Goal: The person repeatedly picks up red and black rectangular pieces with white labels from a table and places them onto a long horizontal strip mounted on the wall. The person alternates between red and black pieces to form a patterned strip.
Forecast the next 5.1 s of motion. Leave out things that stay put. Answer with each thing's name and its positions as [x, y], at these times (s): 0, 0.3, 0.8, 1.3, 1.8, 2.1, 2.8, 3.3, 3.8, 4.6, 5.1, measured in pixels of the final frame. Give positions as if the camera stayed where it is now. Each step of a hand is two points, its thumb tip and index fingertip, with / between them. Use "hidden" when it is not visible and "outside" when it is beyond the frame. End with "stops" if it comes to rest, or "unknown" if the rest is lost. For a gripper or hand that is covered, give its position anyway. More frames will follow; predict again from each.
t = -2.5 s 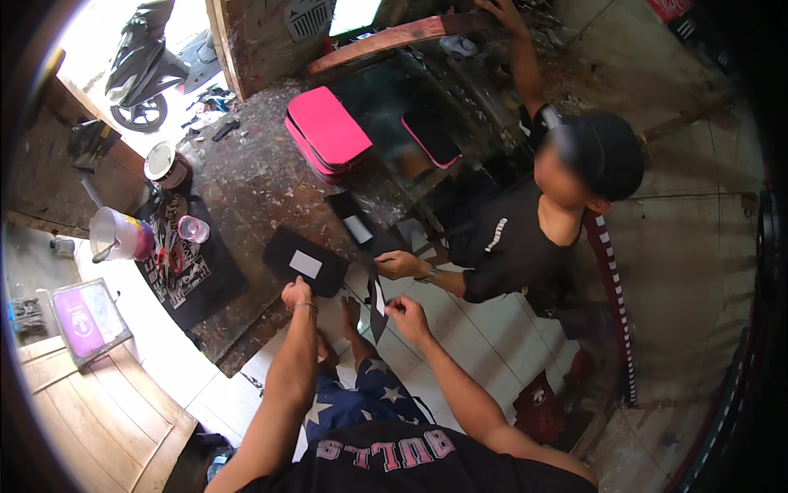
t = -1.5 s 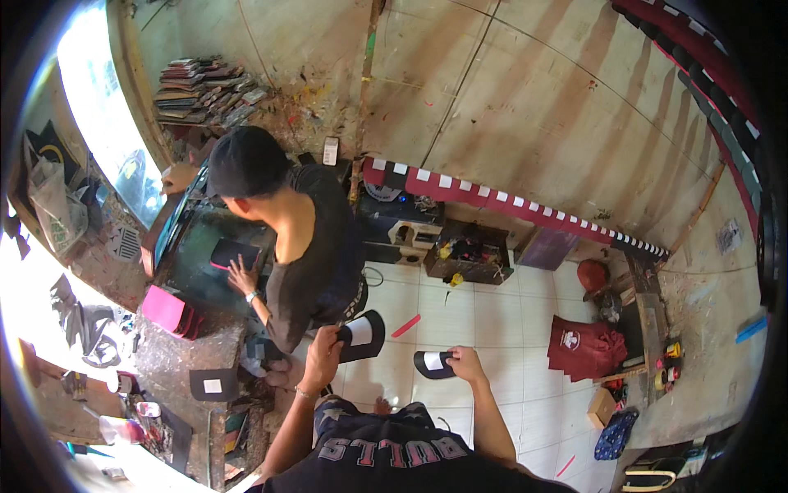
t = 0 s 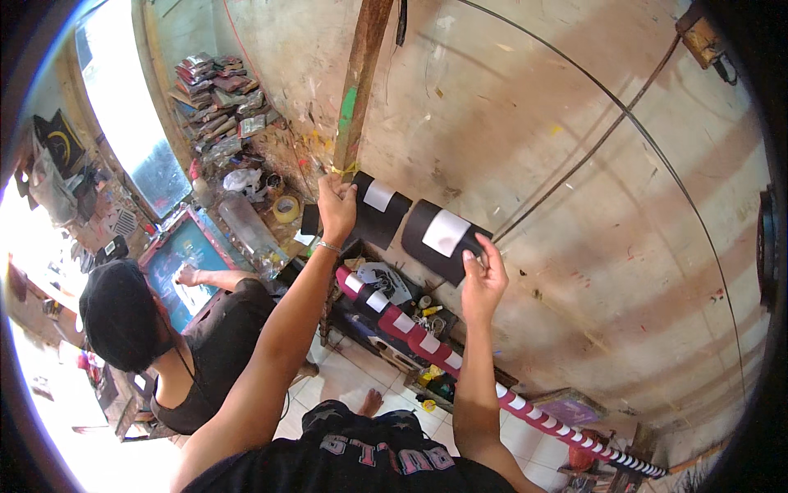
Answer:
black fabric piece with white label: [443, 239] [429, 225] [417, 239] stops
black fabric piece with white label: [142, 379] [142, 379] [142, 379] [142, 379] [142, 379] [142, 379] [124, 410] [164, 473] outside [378, 456] [461, 262]
left hand: [352, 183]/[337, 175] [339, 242]/[324, 232] [328, 394]/[328, 388] [242, 471]/[240, 465] [186, 489]/[185, 486] outside [125, 440]/[141, 436] [143, 453]/[163, 460] [250, 482]/[278, 489] [322, 415]/[335, 424] [315, 376]/[324, 383]
right hand: [466, 251]/[476, 236] [453, 231]/[458, 217] [448, 243]/[458, 230] [332, 407]/[331, 412] [220, 446]/[223, 445] [185, 409]/[189, 411] [125, 415]/[127, 416] [212, 482]/[215, 469] outside [400, 461]/[402, 460] [493, 279]/[505, 263]

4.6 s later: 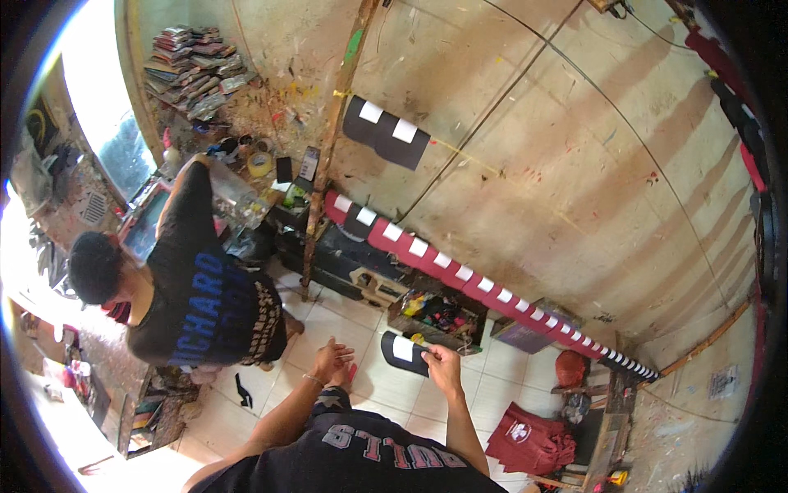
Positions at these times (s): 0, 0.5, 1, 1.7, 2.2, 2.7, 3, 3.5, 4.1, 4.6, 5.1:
black fabric piece with white label: [404, 351] [447, 139] [433, 156] stops
left hand: [332, 338]/[346, 347] [316, 303]/[324, 311] [327, 324]/[334, 328] [331, 352]/[328, 361] [334, 335]/[338, 336] [329, 332]/[337, 339] [331, 347]/[340, 352] [322, 380]/[332, 384] [301, 447]/[308, 452] outside outside
right hand: [424, 354]/[425, 354] [470, 154]/[476, 144] [462, 162]/[471, 152] [412, 319]/[407, 314] [396, 314]/[395, 313] [394, 308]/[392, 305] [387, 316]/[385, 312] [393, 361]/[394, 357] [402, 421]/[401, 421] [302, 430]/[304, 426] [306, 417]/[308, 416]

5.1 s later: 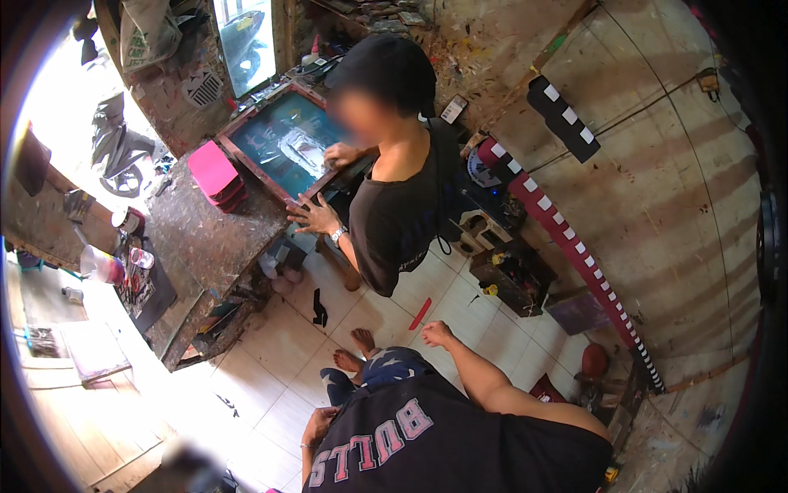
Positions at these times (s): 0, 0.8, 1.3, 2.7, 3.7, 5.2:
left hand: [342, 415]/[345, 414] [354, 396]/[357, 391] [340, 395]/[343, 391] [226, 385]/[228, 384] [246, 406]/[249, 406] [205, 394]/[211, 396]
right hand: [422, 332]/[422, 332] [419, 319]/[418, 320] [408, 317]/[408, 317] [337, 357]/[338, 360] [330, 357]/[332, 357] [242, 284]/[243, 288]

